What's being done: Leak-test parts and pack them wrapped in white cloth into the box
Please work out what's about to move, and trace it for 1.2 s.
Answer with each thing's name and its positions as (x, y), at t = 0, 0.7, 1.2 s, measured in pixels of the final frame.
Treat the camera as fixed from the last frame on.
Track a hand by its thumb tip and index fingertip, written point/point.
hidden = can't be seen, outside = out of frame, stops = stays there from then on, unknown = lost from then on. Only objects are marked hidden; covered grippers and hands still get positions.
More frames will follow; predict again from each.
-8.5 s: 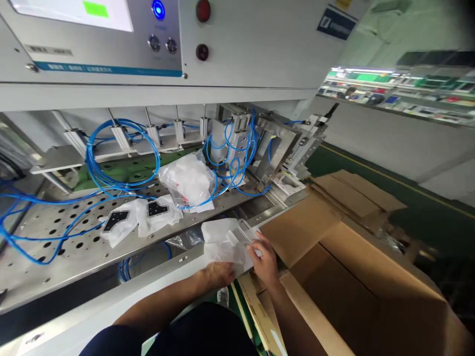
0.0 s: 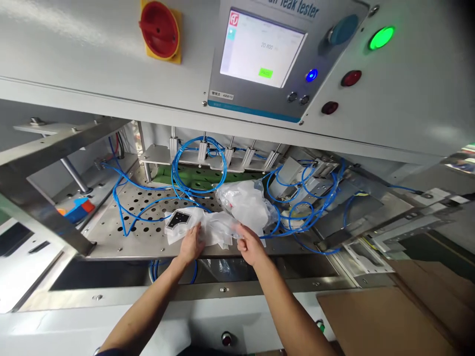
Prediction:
clear-cased plastic part with black face: hidden (275, 265) (334, 290)
white cloth pouch: (217, 229) (222, 219) (222, 219)
left hand: (201, 242)/(201, 223) (269, 257)/(264, 250) (324, 285)/(308, 273)
right hand: (237, 226)/(235, 225) (298, 278)/(284, 270) (327, 297)/(351, 290)

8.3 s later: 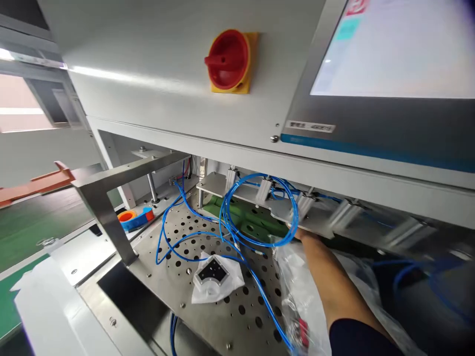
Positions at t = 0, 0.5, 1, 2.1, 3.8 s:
white cloth pouch: hidden hidden (305, 251) outside hidden

